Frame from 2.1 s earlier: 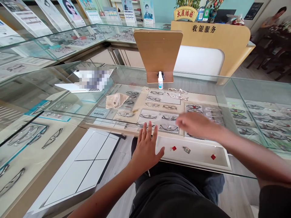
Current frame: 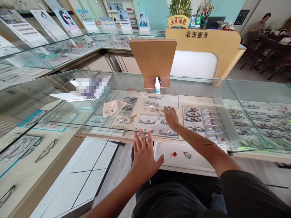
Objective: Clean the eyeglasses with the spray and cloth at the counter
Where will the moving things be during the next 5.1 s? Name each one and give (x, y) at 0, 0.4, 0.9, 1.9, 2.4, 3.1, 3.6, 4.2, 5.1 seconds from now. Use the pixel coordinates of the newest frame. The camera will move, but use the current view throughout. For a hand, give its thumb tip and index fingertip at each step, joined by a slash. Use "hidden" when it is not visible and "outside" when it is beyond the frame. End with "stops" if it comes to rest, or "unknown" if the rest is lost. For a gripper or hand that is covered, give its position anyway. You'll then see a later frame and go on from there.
bunch of thin patterned eyeglasses: (167, 111) (169, 98) (169, 100) stops
left hand: (160, 152)/(149, 131) (158, 153)/(151, 130) (158, 152)/(151, 127) (158, 152)/(151, 129) (158, 153)/(149, 132) (159, 152)/(149, 131) (158, 153)/(149, 132) (161, 150)/(150, 130) (161, 148)/(158, 133)
right hand: (168, 117)/(163, 110) (171, 103)/(168, 98) (170, 103)/(168, 101) (169, 106)/(167, 104) (168, 104)/(168, 100) (169, 103)/(170, 99) (169, 104)/(169, 102) (168, 105)/(169, 102) (156, 119)/(154, 120)

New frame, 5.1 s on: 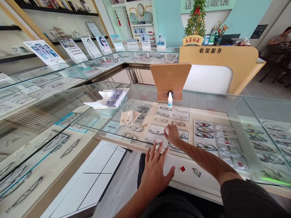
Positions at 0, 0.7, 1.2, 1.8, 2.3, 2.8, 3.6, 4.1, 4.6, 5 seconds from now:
beige cleaning cloth: (129, 117) (129, 117) (129, 117) (130, 116) (108, 117) (107, 120) stops
white drawer with papers: hidden hidden hidden hidden hidden hidden (128, 148) (124, 152) (117, 159) (117, 159)
left hand: (170, 165)/(169, 148) (171, 173)/(157, 150) (165, 170)/(164, 163) (127, 119)/(124, 119) (105, 120)/(98, 120) (95, 138)/(89, 141) (124, 145)/(127, 147) (121, 158)/(122, 159) (95, 117)/(97, 108) (103, 108)/(94, 102)
right hand: (166, 131)/(164, 131) (194, 192)/(186, 177) (212, 168)/(216, 150) (207, 163)/(214, 142) (209, 165)/(214, 144) (210, 165)/(215, 145) (211, 158)/(218, 148) (215, 159)/(221, 149) (214, 161)/(225, 152) (214, 162)/(228, 152)

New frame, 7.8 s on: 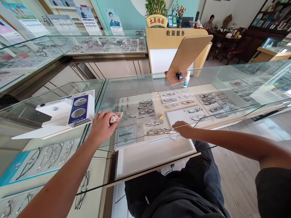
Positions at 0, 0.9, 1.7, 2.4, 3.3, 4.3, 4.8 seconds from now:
bunch of black-framed eyeglasses: (170, 131) (177, 112) (175, 108) (175, 112) stops
right hand: (178, 132)/(174, 131) (184, 107)/(180, 109) (176, 104)/(170, 103) (180, 111)/(175, 108) unknown

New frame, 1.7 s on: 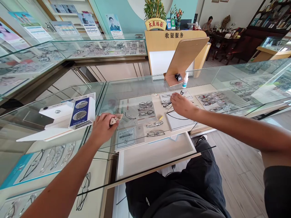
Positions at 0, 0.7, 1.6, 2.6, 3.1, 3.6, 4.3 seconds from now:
thin gold-framed eyeglasses: hidden hidden hidden hidden hidden (159, 129) (175, 93)
right hand: (175, 105)/(169, 104) (179, 112)/(174, 108) unknown

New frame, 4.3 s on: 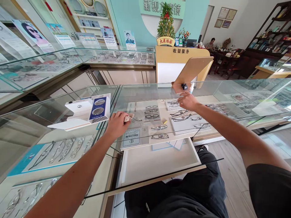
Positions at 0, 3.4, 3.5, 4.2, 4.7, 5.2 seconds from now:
bunch of dark wire-framed eyeglasses: (173, 104) (170, 103) (166, 103) (144, 155) (174, 94) (175, 95)
right hand: (181, 102)/(179, 104) (163, 108)/(163, 103) (162, 109)/(163, 103) (151, 167)/(150, 153) (172, 93)/(173, 96) unknown

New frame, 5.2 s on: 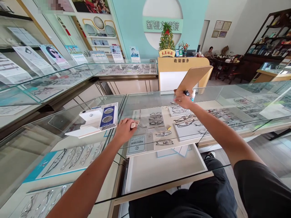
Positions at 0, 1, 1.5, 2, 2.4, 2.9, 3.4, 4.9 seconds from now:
bunch of metal-framed eyeglasses: (164, 138) (164, 138) (167, 142) (171, 146) (175, 150) (172, 127) (163, 122) (160, 126)
left hand: (136, 126)/(135, 125) (166, 146)/(166, 142) unknown

